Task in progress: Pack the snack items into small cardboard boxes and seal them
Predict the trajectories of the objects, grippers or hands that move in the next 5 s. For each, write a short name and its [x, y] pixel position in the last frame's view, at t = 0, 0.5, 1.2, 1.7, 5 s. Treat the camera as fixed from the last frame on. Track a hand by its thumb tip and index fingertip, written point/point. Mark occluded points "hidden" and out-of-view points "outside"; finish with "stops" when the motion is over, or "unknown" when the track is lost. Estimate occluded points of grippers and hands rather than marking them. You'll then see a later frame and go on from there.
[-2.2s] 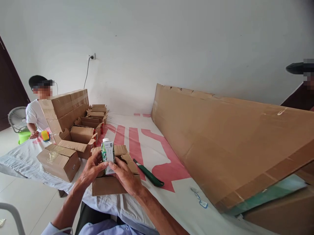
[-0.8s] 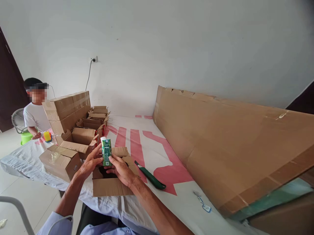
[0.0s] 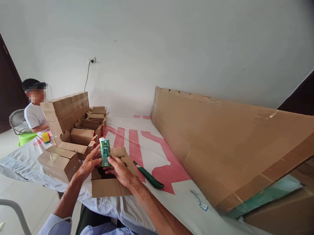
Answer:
green and white drink carton: [105, 153] [105, 153] [105, 153] [105, 153] [132, 156]
left hand: [103, 160]/[102, 143] [103, 160]/[102, 143] [103, 160]/[102, 143] [103, 159]/[102, 143] [91, 151]/[84, 151]
right hand: [105, 157]/[103, 157] [105, 157]/[102, 157] [105, 157]/[102, 157] [105, 157]/[103, 157] [134, 167]/[131, 160]

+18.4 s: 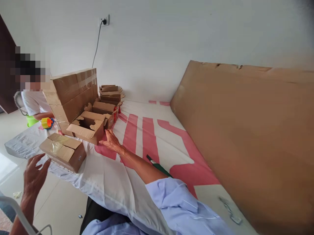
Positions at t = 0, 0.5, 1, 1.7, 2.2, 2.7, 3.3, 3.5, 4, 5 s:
green utility knife: [159, 167] [163, 169] [165, 171] [175, 179] [170, 151] [127, 152] [120, 150] [116, 148] [120, 147] [156, 155]
small taped cardboard box: [63, 151] [63, 151] [86, 157] [118, 166] [120, 168] [120, 169] [120, 169] [121, 169] [122, 168] [125, 168]
right hand: [100, 141]/[103, 130] [171, 182]/[172, 178] [170, 179]/[171, 181] [148, 163]/[142, 159] [169, 158]/[166, 163] [128, 155]/[127, 158] [122, 151]/[130, 158] [120, 148]/[131, 153] [123, 147]/[130, 152] [157, 157]/[157, 161]

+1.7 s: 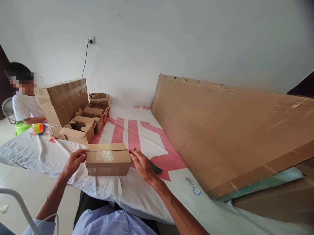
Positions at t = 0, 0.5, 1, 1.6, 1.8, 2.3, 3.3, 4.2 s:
green utility knife: [153, 166] [150, 145] [113, 145] [108, 144] [104, 142] [107, 142] [136, 146] [158, 161]
small taped cardboard box: [108, 160] [109, 160] [109, 161] [109, 161] [110, 161] [111, 160] [113, 160] [115, 158]
left hand: [88, 153]/[89, 152] [91, 154]/[94, 149] [92, 157]/[95, 149] [93, 157]/[96, 148] [92, 157]/[95, 148] [92, 156]/[96, 148] [95, 157]/[99, 148] [97, 162]/[98, 143]
right hand: [132, 155]/[128, 154] [149, 150]/[147, 155] [113, 146]/[114, 151] [110, 144]/[116, 149] [108, 142]/[115, 144] [110, 140]/[116, 144] [136, 147]/[137, 151] [157, 161]/[156, 157]

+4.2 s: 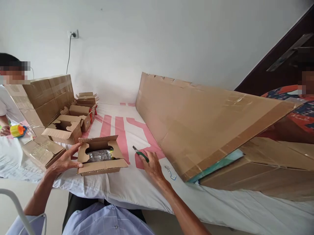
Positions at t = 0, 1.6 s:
left hand: [83, 163]/[84, 143] [83, 160]/[78, 149]
right hand: [141, 155]/[140, 152] [113, 149]/[110, 150]

